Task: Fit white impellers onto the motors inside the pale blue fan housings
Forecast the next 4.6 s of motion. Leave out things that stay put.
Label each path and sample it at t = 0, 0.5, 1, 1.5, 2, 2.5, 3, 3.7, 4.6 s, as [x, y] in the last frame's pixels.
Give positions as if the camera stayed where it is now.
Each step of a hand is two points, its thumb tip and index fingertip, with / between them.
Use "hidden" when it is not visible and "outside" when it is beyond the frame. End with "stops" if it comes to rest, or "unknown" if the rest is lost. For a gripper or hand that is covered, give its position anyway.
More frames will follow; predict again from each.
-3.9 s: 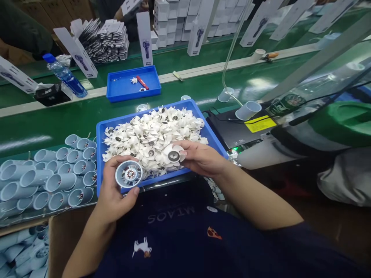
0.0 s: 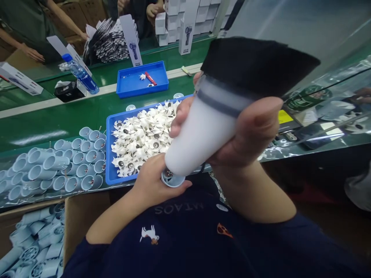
white dispenser tool with green cap: [246, 77] [298, 54] [276, 105] stops
pale blue fan housing: [173, 177] [163, 171] [121, 162] [112, 168] [128, 164] [124, 158] [145, 164] [148, 162] [147, 160]
white impeller: hidden hidden hidden hidden hidden [160, 143] [165, 154] [164, 153] [151, 163]
left hand: [190, 179]/[178, 168] [171, 186]/[165, 150] [133, 173]/[126, 148] [125, 177]/[120, 155] [142, 175]/[138, 152] [133, 170]/[126, 149] [155, 176]/[148, 152] [158, 174]/[152, 149] [158, 169]/[151, 148]

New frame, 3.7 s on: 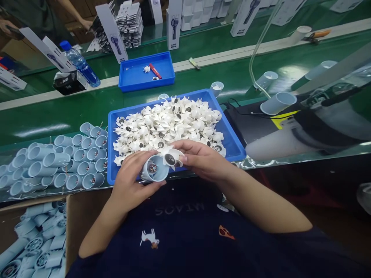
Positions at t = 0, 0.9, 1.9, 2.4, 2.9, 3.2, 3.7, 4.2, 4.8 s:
white dispenser tool with green cap: [316, 130] [316, 130] [316, 130] outside hidden hidden hidden [294, 95] [294, 95]
pale blue fan housing: [155, 169] [154, 167] [120, 99] stops
pale blue fan housing: hidden hidden hidden hidden [181, 179] [184, 181] [181, 174] [128, 161] [128, 165]
white impeller: [172, 158] [156, 167] hidden hidden hidden hidden hidden hidden hidden
left hand: [164, 178]/[157, 152] [164, 173]/[157, 151] [104, 102]/[99, 101] unknown
right hand: [177, 158]/[170, 151] [159, 171]/[160, 170] unknown

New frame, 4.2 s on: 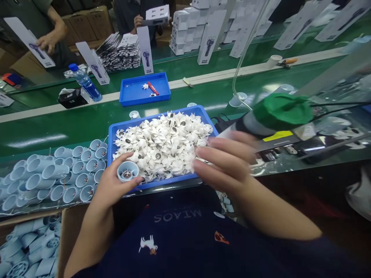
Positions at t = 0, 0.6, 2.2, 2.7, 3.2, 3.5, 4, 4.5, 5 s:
white dispenser tool with green cap: [261, 120] [261, 120] [261, 120] [260, 143] [273, 120] [225, 92] [229, 129] [225, 150] [207, 138]
pale blue fan housing: [128, 172] [128, 176] [129, 136] [116, 120] stops
pale blue fan housing: hidden hidden hidden hidden [101, 155] [166, 191] [173, 200] [171, 200] [167, 193]
left hand: [141, 176]/[131, 156] [140, 180]/[133, 160] [136, 140]/[126, 121] [109, 129]/[101, 129] [110, 164]/[101, 141] [179, 203]/[174, 175] [192, 207]/[178, 192] [189, 206]/[176, 190] [182, 198]/[175, 182]
right hand: [184, 149]/[178, 145] [169, 131]/[165, 134] unknown

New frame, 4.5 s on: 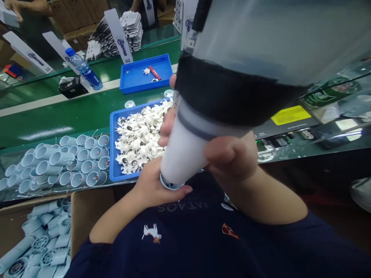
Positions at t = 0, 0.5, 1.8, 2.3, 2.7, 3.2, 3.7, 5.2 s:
white dispenser tool with green cap: [232, 97] [216, 86] hidden [230, 72] [229, 69] outside [314, 114] [314, 114]
pale blue fan housing: [172, 182] [169, 176] [169, 178] [169, 177] [171, 177] [137, 164] [146, 164] [157, 159]
left hand: [190, 187]/[177, 173] [183, 181]/[177, 165] [182, 181]/[177, 159] [183, 180]/[178, 162] [183, 178]/[177, 168] [152, 171]/[141, 133] [156, 172]/[150, 141] [161, 164]/[161, 145]

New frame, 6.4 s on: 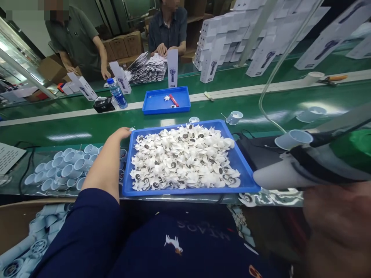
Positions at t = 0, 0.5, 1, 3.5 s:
pale blue fan housing: hidden [113, 142] [157, 175] [147, 183]
left hand: [136, 129]/[132, 127] [115, 150]/[108, 142] [151, 190]/[157, 164] [155, 192]/[144, 171]

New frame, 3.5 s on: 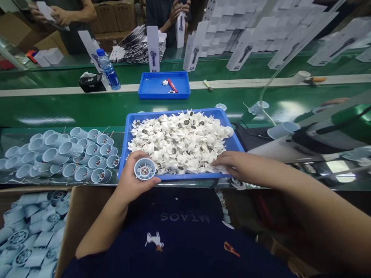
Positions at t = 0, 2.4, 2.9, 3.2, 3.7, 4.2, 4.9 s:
white dispenser tool with green cap: [310, 139] [310, 139] [330, 133] [349, 127] outside [337, 104] [365, 123]
pale blue fan housing: [145, 169] [146, 109] [154, 108] stops
pale blue fan housing: hidden hidden hidden [70, 142] [179, 171] [193, 185] [160, 166]
left hand: [158, 177]/[145, 156] [154, 105]/[148, 103] [74, 158]/[65, 147] [79, 148]/[60, 136] [179, 181]/[185, 155] [214, 196]/[200, 176] [172, 177]/[166, 148]

